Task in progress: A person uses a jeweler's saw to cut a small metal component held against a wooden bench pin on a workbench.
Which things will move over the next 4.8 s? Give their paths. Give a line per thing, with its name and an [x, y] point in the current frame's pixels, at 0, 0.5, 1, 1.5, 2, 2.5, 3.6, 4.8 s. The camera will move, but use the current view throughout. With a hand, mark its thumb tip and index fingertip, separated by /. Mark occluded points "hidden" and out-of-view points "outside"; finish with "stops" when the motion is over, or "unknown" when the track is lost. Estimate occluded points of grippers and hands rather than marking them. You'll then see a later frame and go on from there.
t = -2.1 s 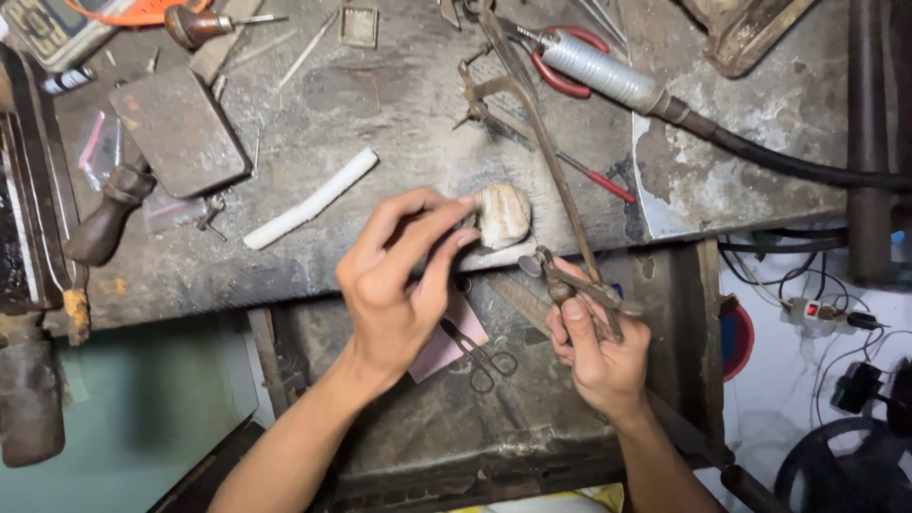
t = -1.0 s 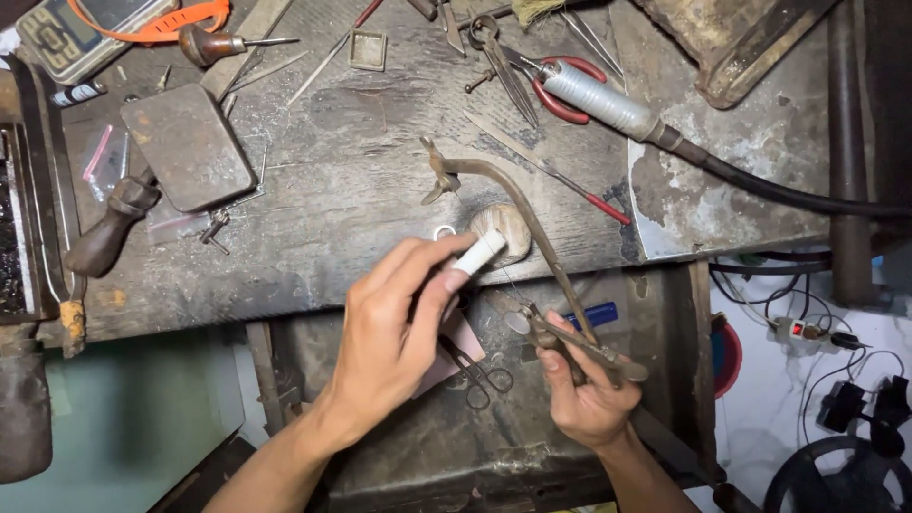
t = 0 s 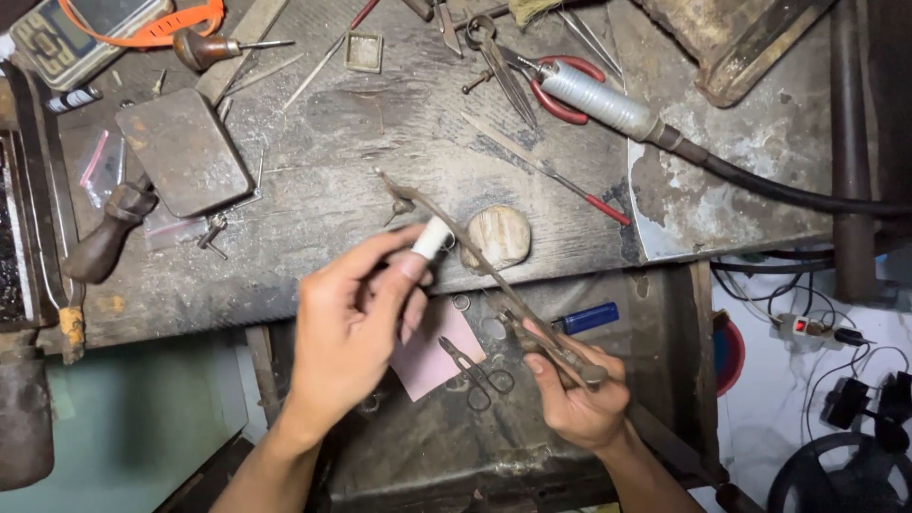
jeweler's saw: [499, 281] [531, 267] [551, 242] [556, 239] [553, 239] [554, 237] [580, 242] [529, 258]
white wax stick: [418, 254] [313, 208] [281, 217] stops
small silver ring: [447, 241] [447, 241] [436, 236] [438, 236] [439, 237] [440, 238] [434, 238] [490, 236]
left hand: [414, 268]/[427, 234] [319, 217]/[321, 187] [460, 265]/[456, 227] [449, 256]/[448, 244] [442, 249]/[445, 244] [437, 238]/[436, 232] [435, 240]/[427, 229] [472, 240]/[483, 231]
right hand: [529, 355]/[535, 329] [538, 353]/[547, 329] [548, 352]/[560, 329] [553, 348]/[563, 325] [552, 348]/[561, 327] [553, 348]/[563, 327] [562, 351]/[580, 320] [555, 366]/[563, 334]

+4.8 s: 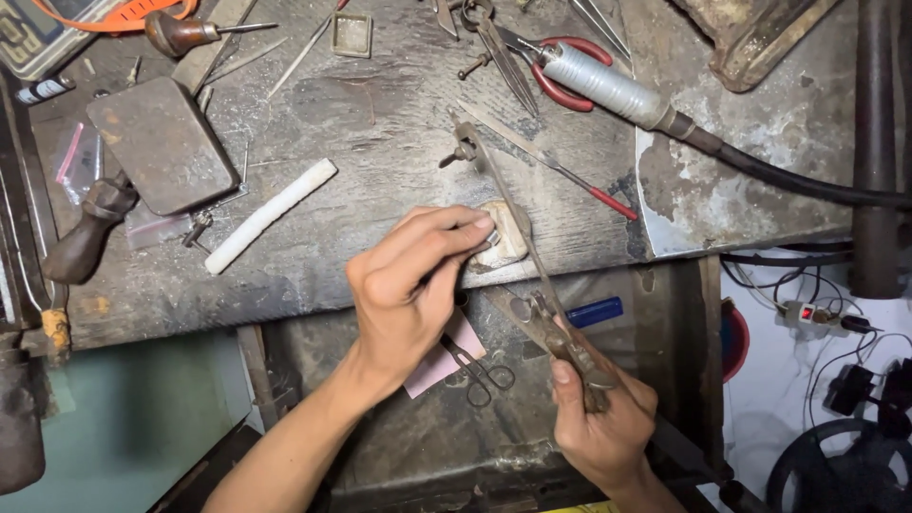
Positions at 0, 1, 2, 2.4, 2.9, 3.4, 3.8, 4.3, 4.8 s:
jeweler's saw: [533, 254] [543, 245] [542, 248] [536, 244] [537, 251] [546, 271] [544, 265] [552, 275] [557, 265]
left hand: [473, 238]/[485, 228] [486, 238]/[486, 242] [483, 234]/[485, 240] [483, 234]/[483, 249] stops
right hand: [559, 366]/[568, 333] [561, 358]/[563, 333] [559, 356]/[565, 325] [555, 350]/[558, 318] [559, 355]/[559, 325] [566, 376]/[565, 346] [565, 367]/[564, 338] [569, 376]/[571, 343] [578, 379]/[579, 350]

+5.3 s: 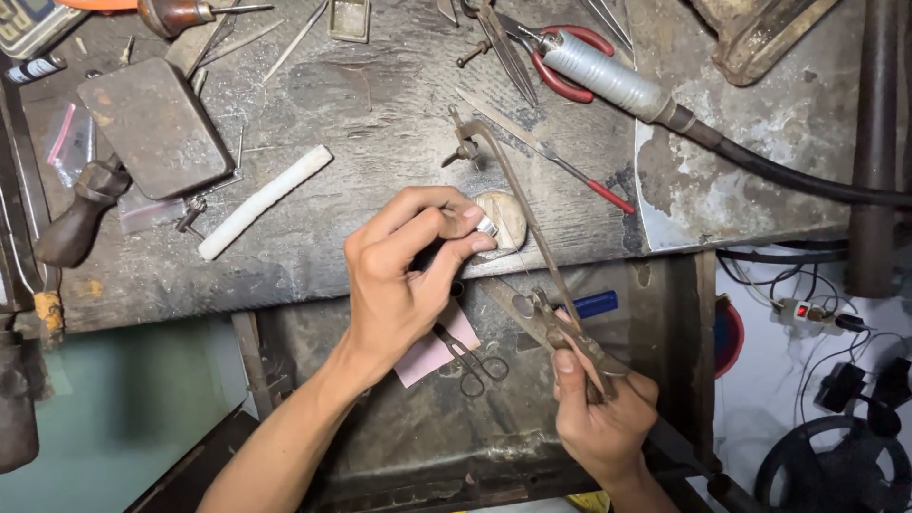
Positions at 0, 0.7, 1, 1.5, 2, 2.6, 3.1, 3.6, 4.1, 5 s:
jeweler's saw: [544, 245] [538, 243] [533, 238] [537, 257] [540, 279] [505, 212] [521, 239] [540, 263] [522, 233] [613, 198]
right hand: [561, 355]/[566, 328] [559, 348]/[559, 322] [555, 347]/[555, 325] [560, 360]/[565, 338] [568, 376]/[575, 350] [545, 338]/[545, 328] [558, 356]/[560, 336] [566, 369]/[570, 347] [553, 353]/[552, 342] [566, 339]/[566, 314]

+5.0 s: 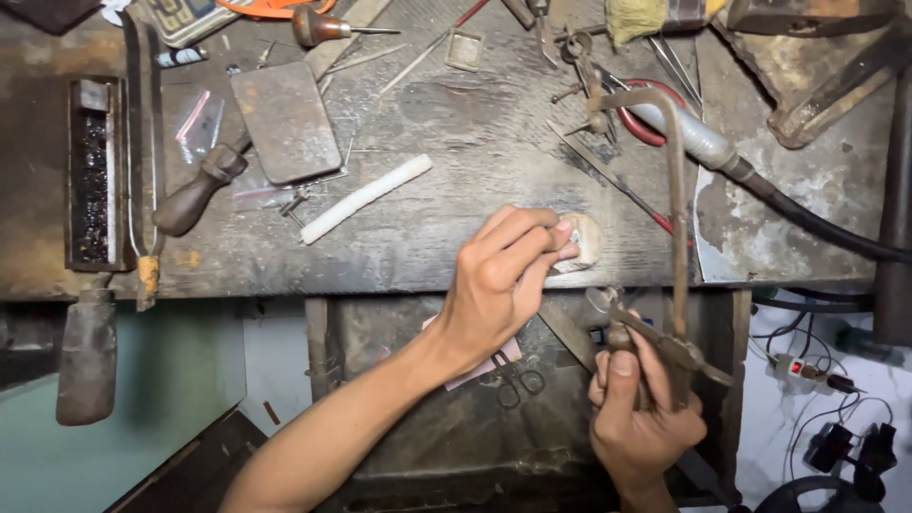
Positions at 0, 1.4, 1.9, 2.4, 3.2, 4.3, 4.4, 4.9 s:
jeweler's saw: [680, 228] [622, 245] [582, 254] [579, 261] [581, 266] [580, 267] [588, 276] [575, 246]
right hand: [625, 348]/[625, 327] [622, 357]/[627, 328] [605, 359]/[615, 343] [602, 366]/[613, 343] [617, 370]/[621, 351] [616, 370]/[622, 352] [620, 381]/[626, 365] [605, 358]/[612, 340]

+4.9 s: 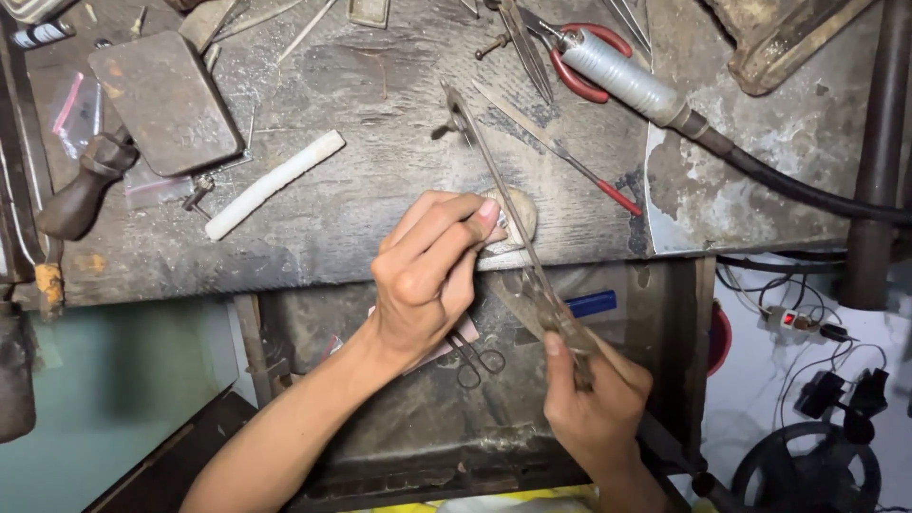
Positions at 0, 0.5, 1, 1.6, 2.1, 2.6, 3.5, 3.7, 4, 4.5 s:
jeweler's saw: [519, 222] [525, 233] [522, 230] [518, 224] [521, 236] [541, 266] [516, 211] [530, 243] [535, 258] [520, 214]
right hand: [553, 343]/[561, 323] [562, 349]/[572, 320] [554, 343]/[567, 313] [547, 344]/[556, 325] [548, 358]/[554, 337] [558, 371]/[560, 353] [544, 342]/[545, 324] [553, 360]/[557, 343] [554, 364]/[558, 340] [544, 341]/[545, 326]

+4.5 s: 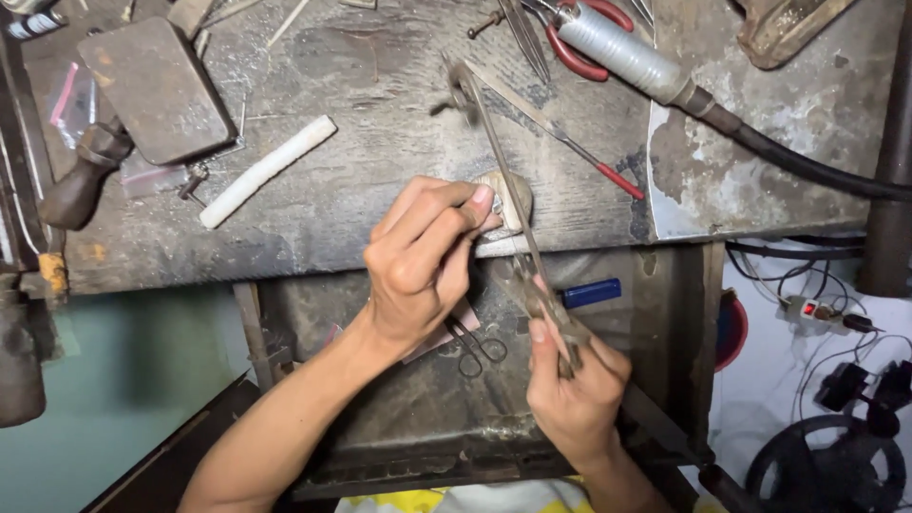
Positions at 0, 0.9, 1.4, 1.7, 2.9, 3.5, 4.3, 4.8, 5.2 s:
jeweler's saw: [516, 200] [545, 218] [547, 229] [548, 234] [556, 240] [555, 252] [557, 259] [545, 205] [549, 200]
right hand: [541, 329]/[542, 315] [552, 347]/[553, 321] [561, 364]/[555, 336] [554, 366]/[555, 334] [560, 371]/[559, 342] [561, 370]/[560, 341] [558, 367]/[558, 339] [547, 338]/[547, 306] [548, 332]/[547, 304]

